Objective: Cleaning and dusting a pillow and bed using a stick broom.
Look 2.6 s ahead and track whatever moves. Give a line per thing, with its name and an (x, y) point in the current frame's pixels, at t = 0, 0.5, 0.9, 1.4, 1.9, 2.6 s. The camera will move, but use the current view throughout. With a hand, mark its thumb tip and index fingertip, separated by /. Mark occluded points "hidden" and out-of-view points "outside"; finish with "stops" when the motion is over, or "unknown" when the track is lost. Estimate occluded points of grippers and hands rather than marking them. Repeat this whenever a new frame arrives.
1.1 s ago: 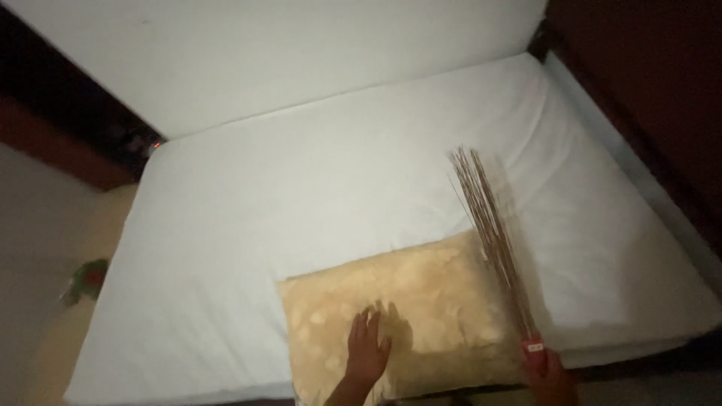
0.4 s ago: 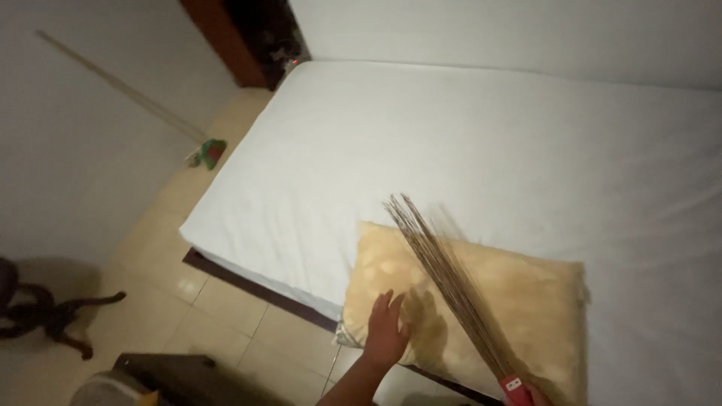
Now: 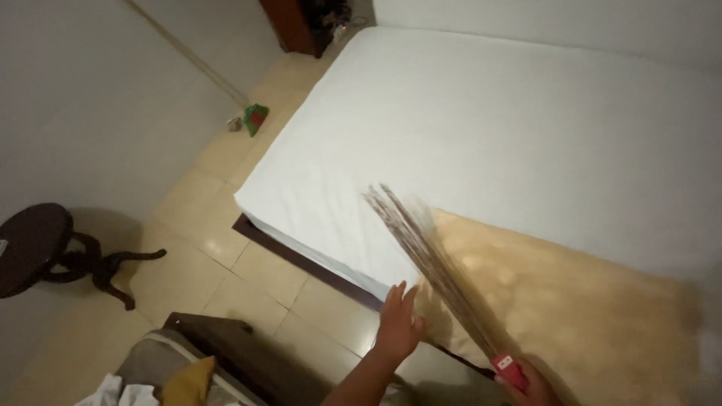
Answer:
stick broom with red handle: (444, 289) (295, 228) (181, 235) (147, 232) (130, 244) (129, 263)
left hand: (420, 318)/(415, 287) (282, 299)/(267, 281) (212, 312)/(188, 305) (190, 292)/(164, 288) (182, 297)/(158, 294) (181, 284)/(161, 286)
right hand: (499, 379)/(507, 355) (352, 299)/(361, 278) (260, 270)/(265, 256) (231, 260)/(231, 250) (211, 266)/(215, 256) (206, 255)/(205, 244)

